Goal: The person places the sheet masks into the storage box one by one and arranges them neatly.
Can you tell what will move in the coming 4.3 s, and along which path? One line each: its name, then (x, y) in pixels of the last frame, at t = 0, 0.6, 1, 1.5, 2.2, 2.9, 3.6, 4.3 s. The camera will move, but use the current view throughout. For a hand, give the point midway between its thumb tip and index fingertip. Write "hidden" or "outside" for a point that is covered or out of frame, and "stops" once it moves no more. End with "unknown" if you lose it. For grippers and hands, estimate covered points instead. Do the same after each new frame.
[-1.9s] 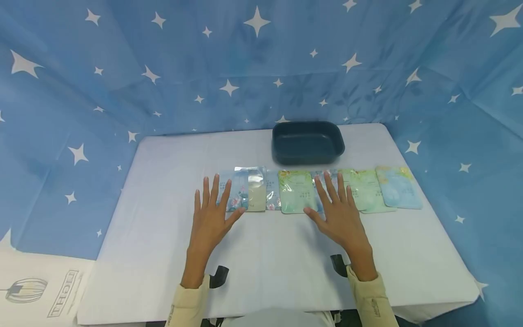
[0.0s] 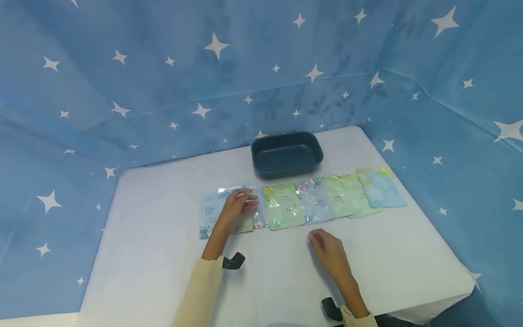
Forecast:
dark teal storage box: (287, 154) (287, 154) (285, 155) (282, 155) (265, 155) (243, 156) stops
left hand: (253, 192) (267, 167) (263, 168) (254, 162) (239, 172) (215, 169) (216, 172) (216, 176)
right hand: (314, 236) (314, 239) (312, 240) (311, 242) (311, 239) (311, 238) (304, 234) (250, 223)

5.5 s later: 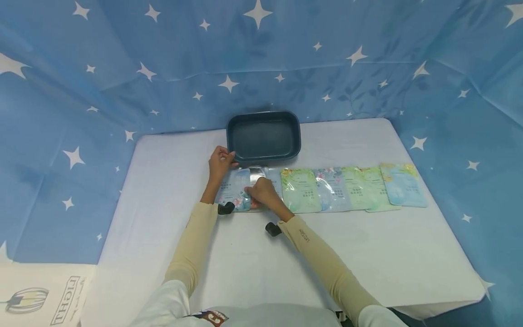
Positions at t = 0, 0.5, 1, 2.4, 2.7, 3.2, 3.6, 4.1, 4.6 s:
blue floral sheet mask packet: (235, 190) (234, 190) (235, 192) (242, 187) (245, 187) (254, 188) (256, 188) (257, 182) (266, 158)
right hand: (252, 195) (252, 194) (252, 195) (257, 183) (258, 182) (265, 182) (269, 181) (270, 172) (279, 147)

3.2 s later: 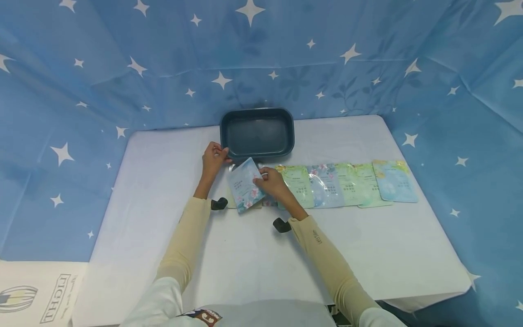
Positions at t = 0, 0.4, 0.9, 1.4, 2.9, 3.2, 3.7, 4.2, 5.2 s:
blue floral sheet mask packet: (247, 185) (249, 185) (251, 179) (260, 155) (260, 146) stops
right hand: (259, 179) (262, 178) (264, 169) (272, 144) (276, 138) (277, 133) (281, 139) (281, 138) (278, 136)

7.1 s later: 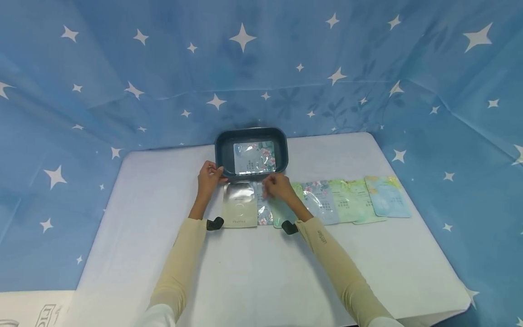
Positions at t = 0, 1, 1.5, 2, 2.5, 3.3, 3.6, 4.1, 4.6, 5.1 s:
silver-beige sheet mask packet: (240, 204) (240, 204) (240, 204) (239, 207) (238, 205) (237, 205) (238, 207) (242, 208) (250, 190) (254, 175)
right hand: (269, 182) (261, 198) (258, 199) (260, 198) (258, 194) (254, 196) (253, 196) (257, 195) (267, 180) (273, 171)

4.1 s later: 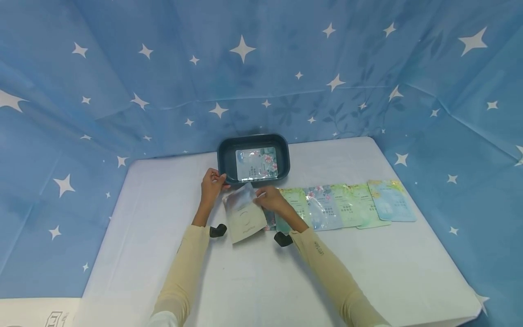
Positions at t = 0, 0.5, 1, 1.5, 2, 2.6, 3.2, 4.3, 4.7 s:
silver-beige sheet mask packet: (244, 213) (251, 195) (256, 180) (259, 174) (262, 171) (259, 169) (257, 162) stops
right hand: (259, 199) (269, 185) (275, 175) (277, 174) (275, 175) (270, 175) (265, 172) (271, 166) (269, 171)

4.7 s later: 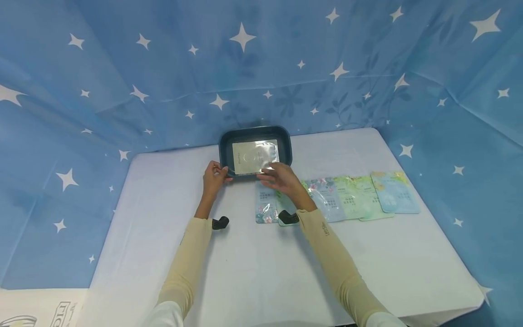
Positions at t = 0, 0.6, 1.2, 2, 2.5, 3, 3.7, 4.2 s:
right hand: (270, 164) (277, 169) (279, 173) (295, 179) (279, 189) (261, 203) (270, 185) (282, 178)

